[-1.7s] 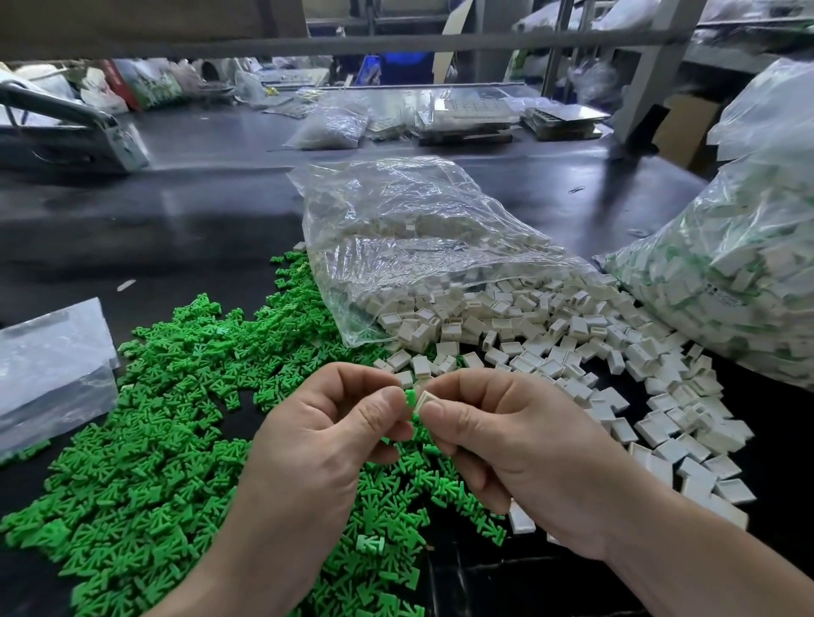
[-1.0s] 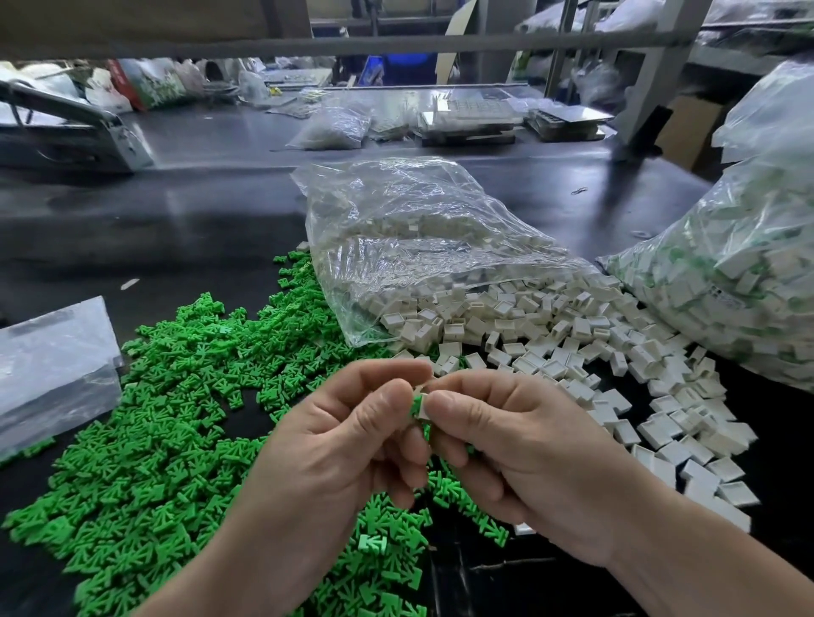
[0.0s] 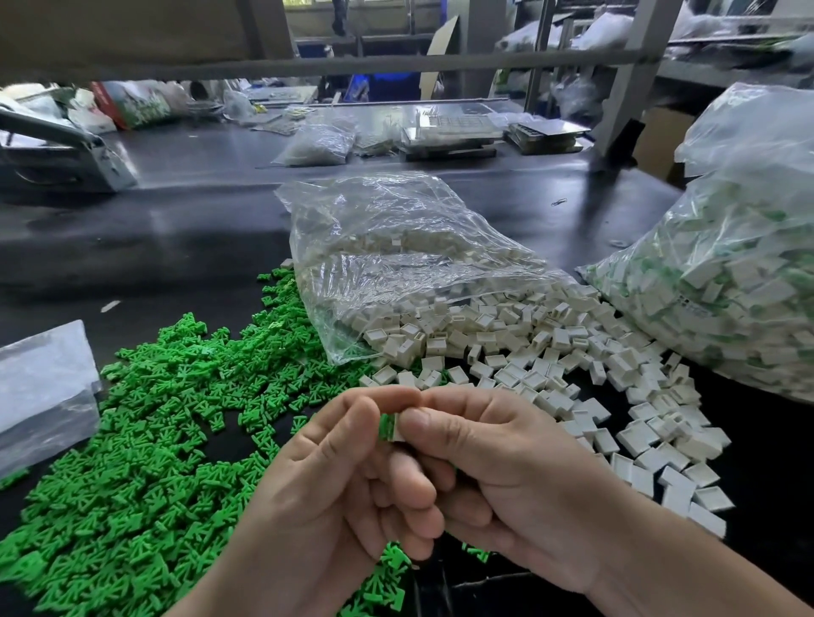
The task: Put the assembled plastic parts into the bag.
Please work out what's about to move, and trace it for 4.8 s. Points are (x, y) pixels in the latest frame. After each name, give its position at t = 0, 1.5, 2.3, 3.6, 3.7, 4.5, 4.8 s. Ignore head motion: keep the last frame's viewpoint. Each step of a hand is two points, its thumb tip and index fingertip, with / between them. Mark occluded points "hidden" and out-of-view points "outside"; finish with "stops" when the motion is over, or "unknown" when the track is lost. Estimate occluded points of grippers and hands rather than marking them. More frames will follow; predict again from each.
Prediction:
handful of assembled white-and-green parts: hidden hidden (488, 454) (474, 470) hidden hidden hidden
white plastic housing: hidden (434, 453) (422, 417) (408, 428) (409, 433) (406, 417) (405, 411)
green plastic clip: hidden hidden (388, 420) (401, 429) (402, 433) (397, 415) (395, 409)
left hand: (389, 406)/(432, 391) (405, 472)/(389, 439) (389, 439)/(394, 399) (403, 434)/(431, 400) (405, 436)/(432, 408) (402, 429)/(417, 409) (401, 424)/(418, 392)
right hand: (398, 423)/(410, 470) (432, 442)/(435, 445) (426, 426)/(414, 410) (414, 427)/(386, 449) (415, 432)/(382, 443) (401, 427)/(366, 433) (404, 403)/(428, 460)

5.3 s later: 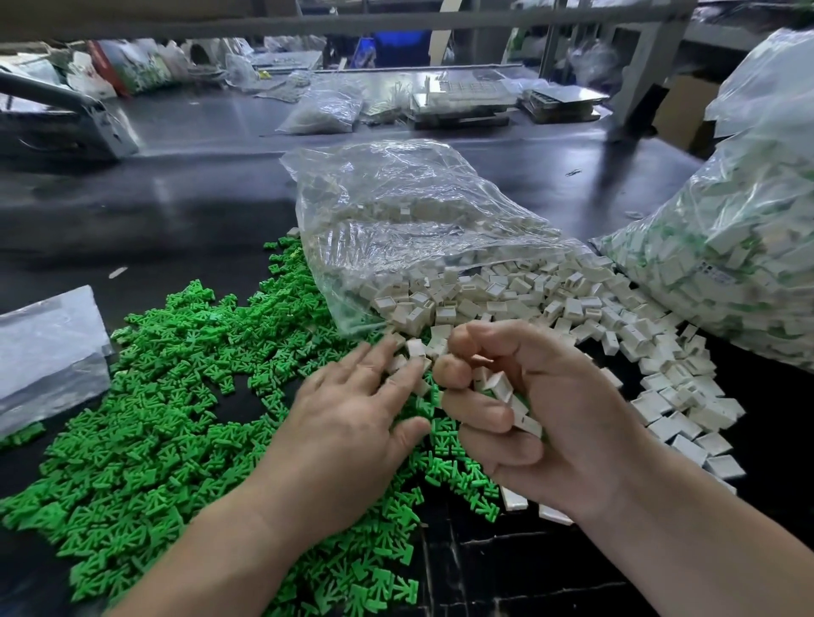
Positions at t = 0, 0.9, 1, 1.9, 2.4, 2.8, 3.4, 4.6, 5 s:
handful of assembled white-and-green parts: (507, 398) (478, 438) (478, 442) (501, 429) (488, 437) (486, 454) (500, 470) (491, 444) (486, 447)
white plastic housing: hidden (417, 384) (419, 390) (440, 381) (420, 370) (419, 372) hidden (424, 371) (419, 384)
green plastic clip: hidden hidden hidden (393, 393) (399, 371) (401, 368) hidden (415, 371) (413, 388)
left hand: (431, 402)/(427, 332) (410, 391)/(397, 349) (416, 395)/(406, 350) (393, 386)/(386, 375) (387, 378)/(391, 373) (415, 389)/(398, 379) (421, 397)/(439, 387) (418, 394)/(416, 363) (429, 413)/(415, 383)
right hand: (468, 340)/(464, 349) (413, 364)/(394, 392) (409, 374)/(390, 394) (432, 373)/(420, 384) (420, 370)/(420, 393) (417, 372)/(397, 385) (421, 401)/(414, 431) (422, 368)/(433, 415) (420, 391)/(425, 411)

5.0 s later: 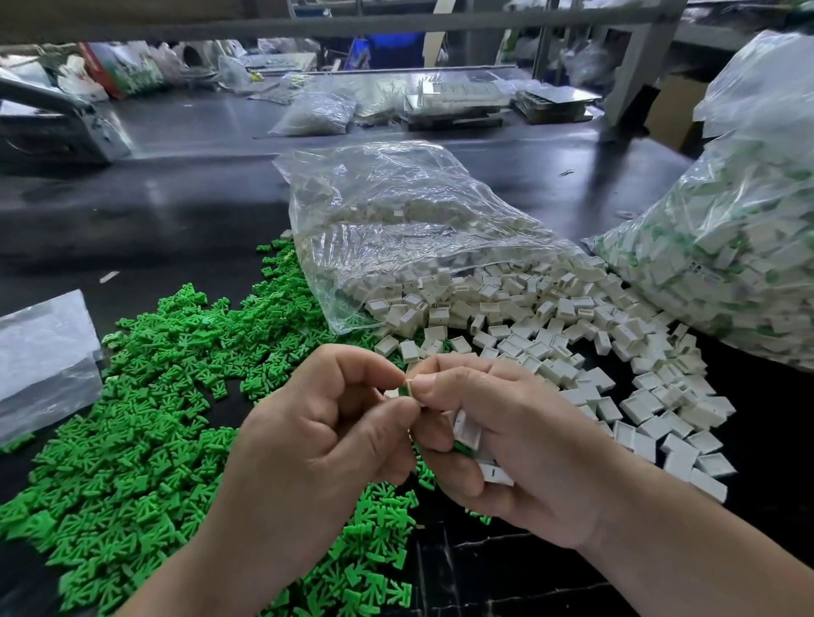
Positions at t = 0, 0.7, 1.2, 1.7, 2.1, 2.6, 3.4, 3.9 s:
handful of assembled white-and-green parts: (477, 449) (503, 396) (467, 442) (490, 433) hidden hidden (443, 404) (484, 406)
white plastic housing: hidden (399, 399) (413, 395) (386, 482) (381, 487) (390, 462) (408, 392) (434, 367)
green plastic clip: hidden hidden hidden hidden (363, 393) (370, 387) (383, 376) (392, 378)
left hand: (419, 416)/(405, 386) (400, 405)/(397, 398) (441, 425)/(406, 357) (409, 449)/(393, 417) (361, 395)/(358, 408) (361, 403)/(367, 417) (380, 381)/(391, 386) (376, 384)/(394, 374)
right hand: (411, 394)/(416, 413) (449, 343)/(456, 360) (403, 381)/(408, 419) (419, 382)/(427, 387) (374, 475)/(379, 446) (404, 465)/(411, 465) (392, 399)/(390, 392) (432, 352)/(437, 382)

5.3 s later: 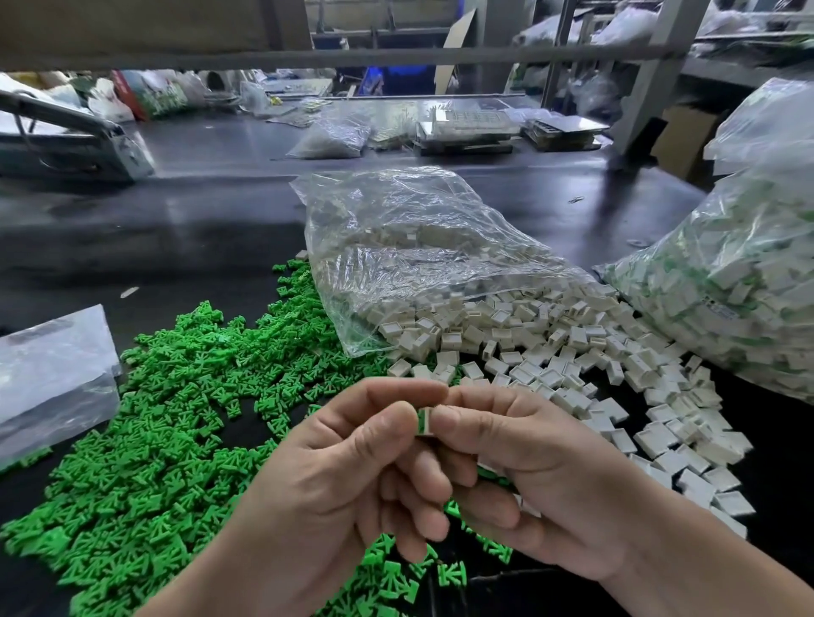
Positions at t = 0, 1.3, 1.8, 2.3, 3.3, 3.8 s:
handful of assembled white-and-green parts: (509, 487) (535, 405) (516, 458) (513, 450) (507, 454) (504, 484)
white plastic housing: (421, 438) (421, 438) (419, 432) (451, 401) (442, 395) (424, 404)
left hand: (425, 421)/(447, 399) (393, 411)/(400, 387) (427, 433)/(423, 419) (443, 438)/(430, 375) (386, 411)/(395, 387) (378, 395)/(382, 386)
right hand: (425, 422)/(412, 457) (508, 348)/(493, 364) (448, 409)/(430, 399) (443, 386)/(447, 408) (437, 402)/(438, 408) (425, 404)/(428, 427)

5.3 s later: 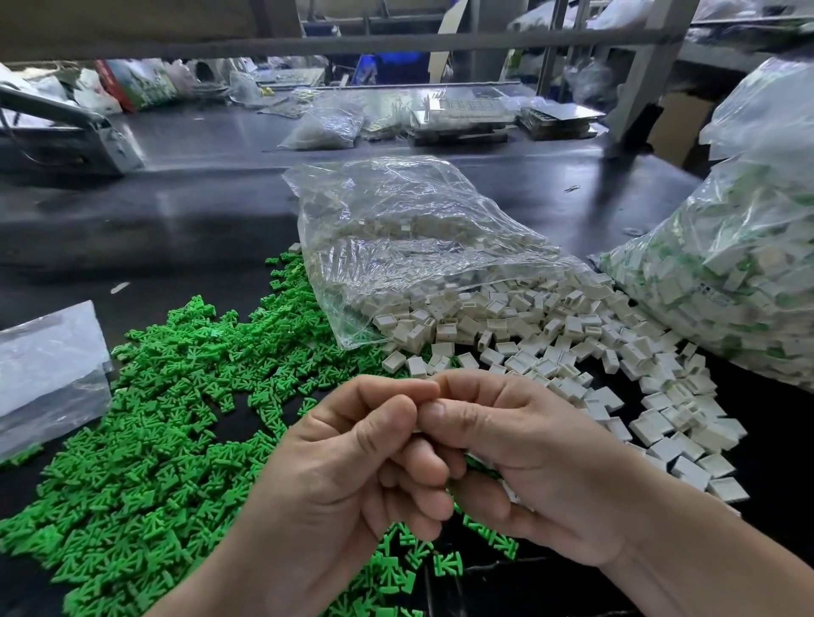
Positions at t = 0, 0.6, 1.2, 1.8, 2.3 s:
handful of assembled white-and-green parts: (496, 477) (492, 487) (482, 472) (484, 459) hidden
white plastic housing: hidden hidden (414, 407) (431, 417) hidden
left hand: (428, 420)/(443, 396) (423, 421)/(436, 397) (407, 405)/(414, 400) (426, 433)/(412, 411) unknown
right hand: (420, 411)/(411, 430) (411, 409)/(408, 434) (409, 402)/(425, 441) (422, 416)/(432, 443) unknown

